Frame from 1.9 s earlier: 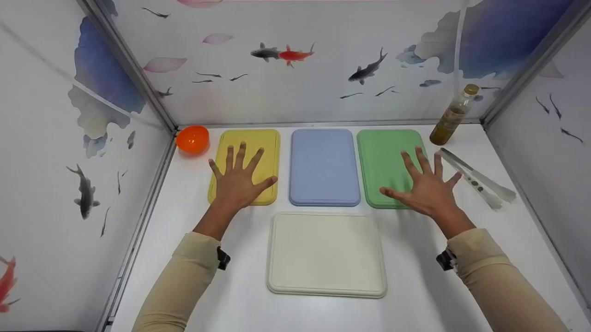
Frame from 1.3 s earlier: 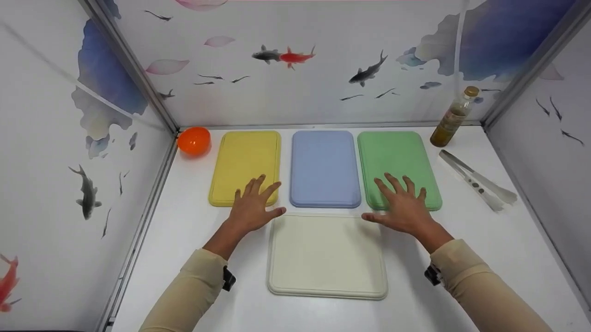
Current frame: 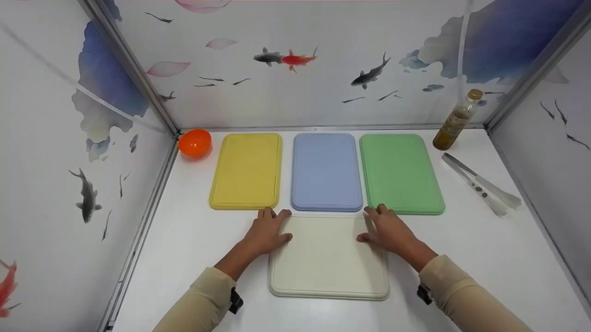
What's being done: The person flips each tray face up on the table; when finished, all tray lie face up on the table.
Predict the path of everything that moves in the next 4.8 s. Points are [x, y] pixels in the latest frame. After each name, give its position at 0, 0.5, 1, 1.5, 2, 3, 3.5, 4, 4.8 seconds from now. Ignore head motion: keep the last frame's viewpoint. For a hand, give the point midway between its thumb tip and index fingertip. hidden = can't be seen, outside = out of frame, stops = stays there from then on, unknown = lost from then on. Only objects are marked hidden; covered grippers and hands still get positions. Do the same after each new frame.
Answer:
cream tray: [329, 255] [329, 255] [324, 242] [319, 233] [318, 227] [330, 223] [341, 224] [345, 223] [356, 226]
left hand: [296, 223] [291, 216] [286, 197] [283, 184] [296, 176] [330, 170] [341, 177] [347, 179] [356, 199]
right hand: [365, 224] [367, 222] [363, 218] [355, 217] [347, 213] [343, 194] [342, 160] [343, 162] [358, 163]

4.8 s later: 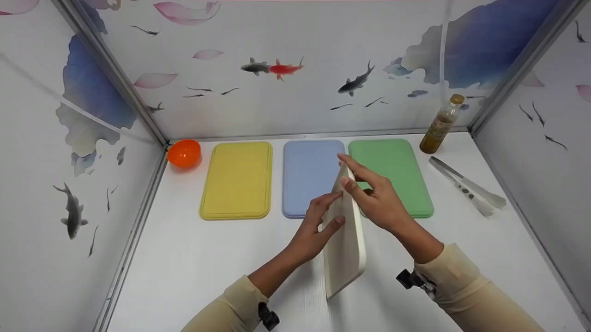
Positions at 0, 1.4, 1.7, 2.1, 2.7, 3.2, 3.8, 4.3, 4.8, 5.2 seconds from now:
cream tray: [345, 232] [345, 228] [340, 227] [329, 230] [321, 245] [320, 256] [319, 258] stops
left hand: [346, 205] [329, 208] [322, 207] [313, 208] [312, 221] [310, 234] [310, 236] [309, 235] [284, 207] [248, 195]
right hand: [345, 170] [378, 165] [379, 174] [371, 189] [362, 215] [357, 226] [355, 229] [353, 229] [319, 205] [283, 201]

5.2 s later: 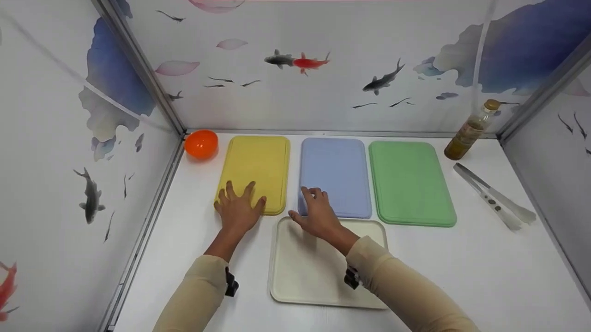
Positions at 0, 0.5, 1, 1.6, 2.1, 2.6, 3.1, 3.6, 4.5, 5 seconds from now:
yellow tray: [254, 174] [254, 174] [252, 174] [251, 163] [251, 154] [258, 150] [263, 148] [272, 149] [277, 142] [270, 147]
left hand: [264, 191] [242, 189] [239, 185] [237, 171] [245, 165] [261, 162] [266, 165] [261, 163] [280, 176] [271, 180]
right hand: [300, 200] [279, 204] [276, 206] [275, 202] [274, 198] [276, 193] [267, 148] [266, 150] [286, 148] [275, 166]

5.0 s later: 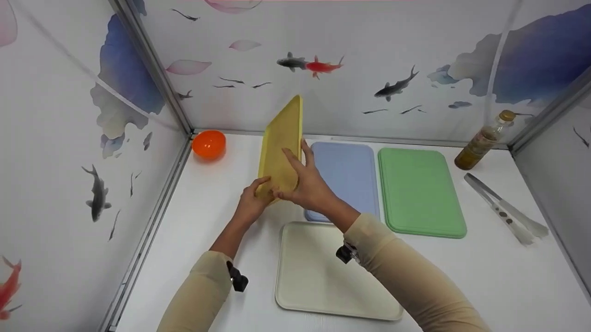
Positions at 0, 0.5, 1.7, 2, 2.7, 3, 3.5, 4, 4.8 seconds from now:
yellow tray: [281, 150] [270, 161] [261, 176] stops
left hand: [279, 184] [262, 183] [252, 193] [253, 196] [269, 181] [302, 181] [321, 193] [326, 198] [321, 191]
right hand: [285, 170] [283, 185] [277, 200] [278, 202] [306, 191] [338, 193] [364, 201] stops

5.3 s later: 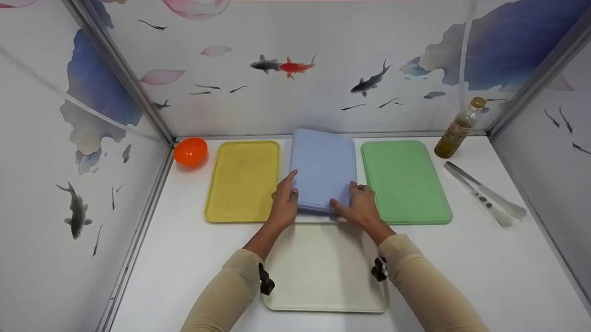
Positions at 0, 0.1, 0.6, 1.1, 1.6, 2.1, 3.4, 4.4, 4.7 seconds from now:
blue tray: [322, 172] [322, 171] [318, 162] [317, 155] [315, 152] [316, 152] [325, 151] [333, 146] [331, 146]
left hand: [301, 180] [300, 179] [297, 168] [301, 160] [306, 157] [313, 156] [316, 154] [334, 181] [332, 182]
right hand: [347, 192] [346, 191] [339, 187] [334, 185] [330, 182] [329, 183] [324, 145] [342, 144] [347, 143]

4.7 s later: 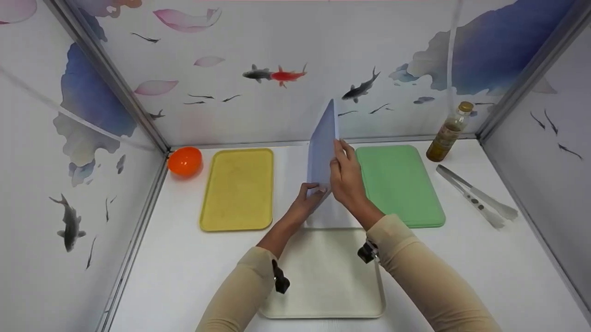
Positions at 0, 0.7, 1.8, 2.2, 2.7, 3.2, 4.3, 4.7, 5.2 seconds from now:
blue tray: [323, 152] [315, 152] [313, 175] [314, 182] stops
green tray: [398, 186] [398, 186] [398, 186] [398, 186] [398, 186] [398, 186] [396, 186] [395, 185] [394, 174]
left hand: [326, 188] [318, 186] [309, 192] [306, 199] [307, 199] [330, 192] [388, 210] [389, 207] [390, 196]
right hand: [339, 149] [338, 150] [336, 193] [336, 198] [336, 201] [356, 191] [424, 203] [422, 202] [419, 196]

